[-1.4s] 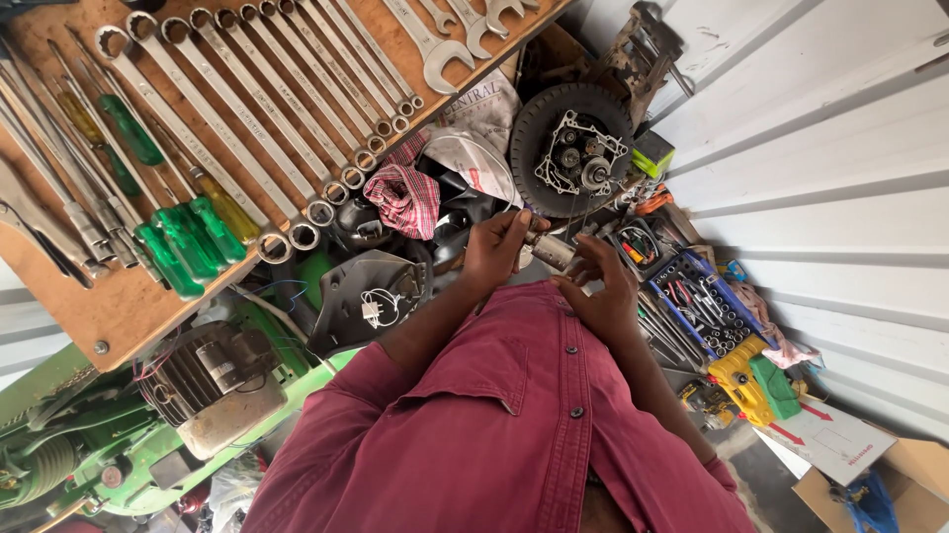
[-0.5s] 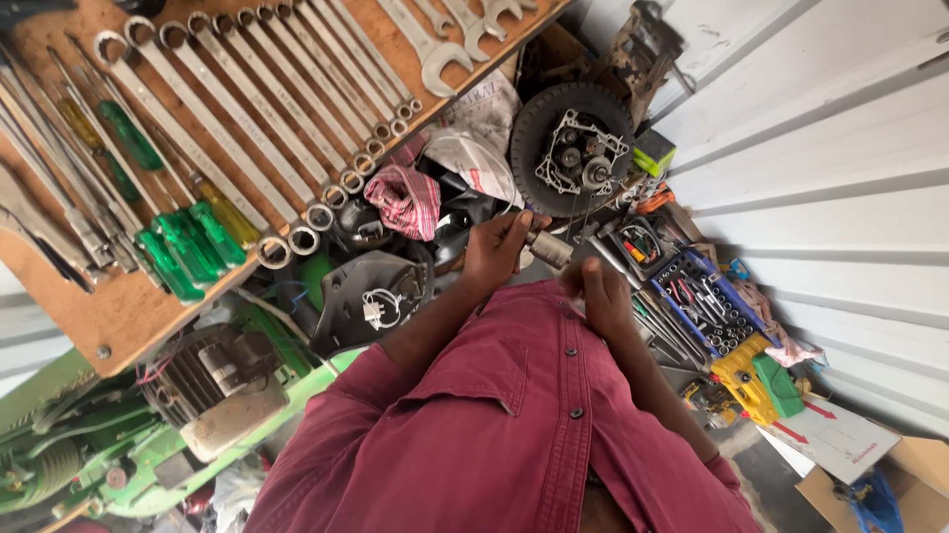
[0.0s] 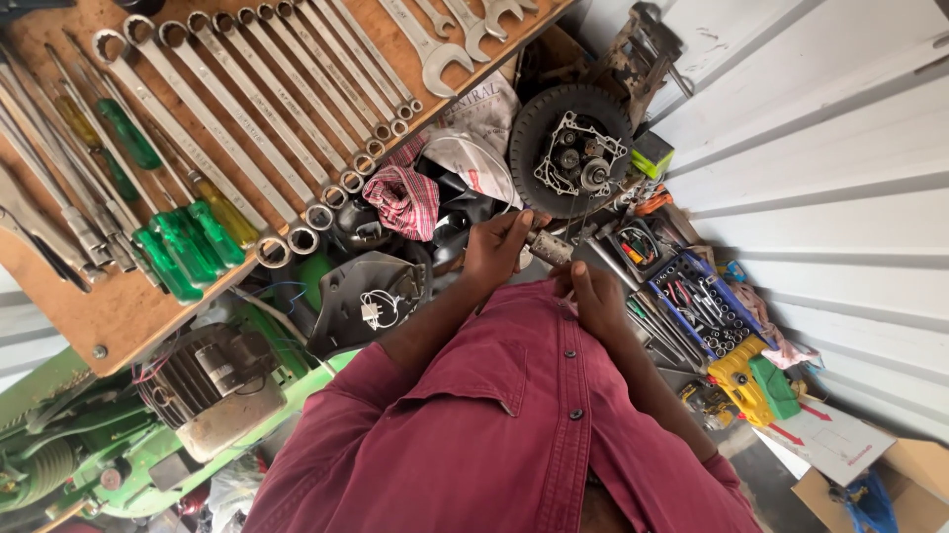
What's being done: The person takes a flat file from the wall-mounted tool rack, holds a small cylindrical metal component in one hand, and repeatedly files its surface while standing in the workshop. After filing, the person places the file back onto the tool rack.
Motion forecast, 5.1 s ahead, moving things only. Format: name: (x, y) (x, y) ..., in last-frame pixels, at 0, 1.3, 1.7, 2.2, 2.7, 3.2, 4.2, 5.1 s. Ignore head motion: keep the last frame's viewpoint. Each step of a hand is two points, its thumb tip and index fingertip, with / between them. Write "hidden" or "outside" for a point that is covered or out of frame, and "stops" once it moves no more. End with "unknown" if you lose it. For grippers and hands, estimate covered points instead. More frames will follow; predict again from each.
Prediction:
small cylindrical metal component: (550, 247) (553, 259) (550, 263) (543, 262) (543, 262) (550, 258) (531, 277) (535, 264)
left hand: (527, 212)/(543, 215) (537, 228)/(548, 230) (542, 239)/(544, 231) (539, 244)/(540, 236) (537, 245)/(536, 237) (543, 256)/(530, 247) (526, 277)/(525, 263) (532, 267)/(536, 250)
right hand: (581, 263)/(556, 276) (539, 278)/(567, 249) (564, 268)/(560, 254) (527, 265)/(540, 256) (529, 266)/(539, 261) (536, 262)/(553, 263) (521, 304)/(524, 301) (526, 271)/(538, 269)

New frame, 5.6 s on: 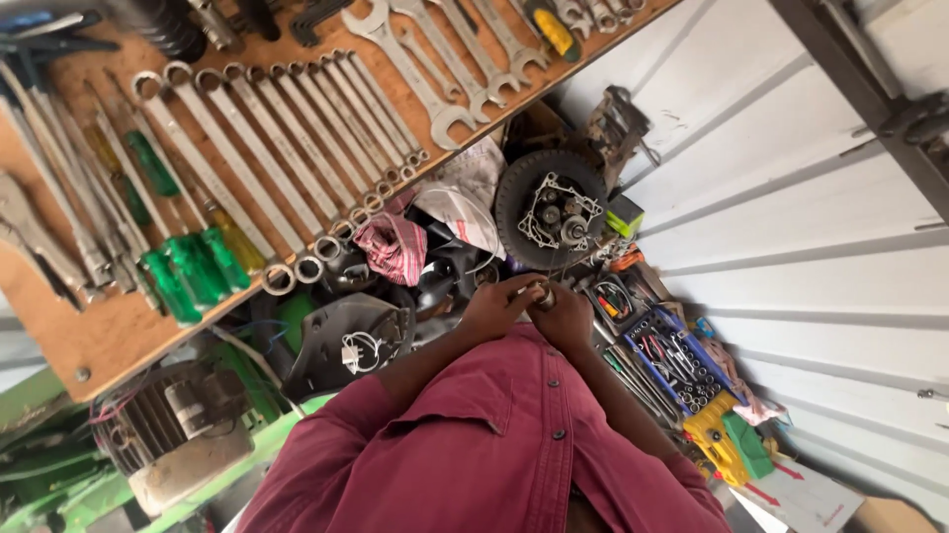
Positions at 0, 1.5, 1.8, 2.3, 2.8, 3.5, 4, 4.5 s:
small cylindrical metal component: (541, 295) (547, 284) (547, 283) (547, 284) (552, 287) (548, 282) (563, 294) (568, 303)
left hand: (536, 290)/(539, 274) (521, 265)/(534, 258) (519, 266)/(534, 258) (522, 265)/(536, 259) (521, 267)/(535, 261) (517, 267)/(534, 262) (533, 278)/(545, 263) (541, 287)/(554, 274)
right hand: (529, 298)/(537, 288) (551, 294)/(559, 278) (543, 311)/(570, 276) (567, 291)/(550, 309) (540, 312)/(559, 279) (553, 309)/(566, 279) (558, 321)/(570, 288) (568, 321)/(571, 301)

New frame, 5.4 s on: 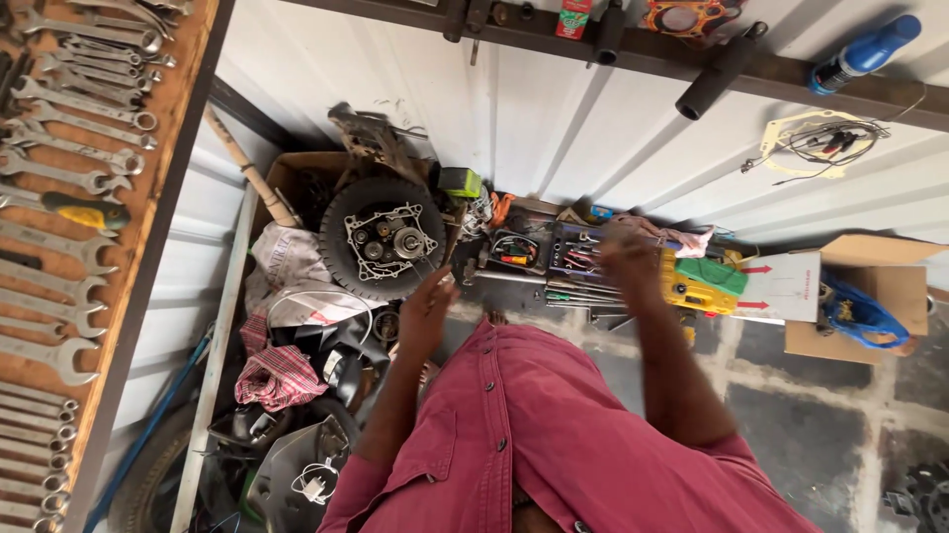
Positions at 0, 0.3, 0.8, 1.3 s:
small cylindrical metal component: (623, 244) (823, 122) (837, 31) (811, 23)
left hand: (451, 286)/(447, 265) (447, 311)/(452, 303) (430, 314)/(437, 313) (445, 328)/(444, 331)
right hand: (605, 249)/(608, 250) (816, 114)/(811, 124) (800, 59)/(835, 33) (790, 55)/(830, 2)

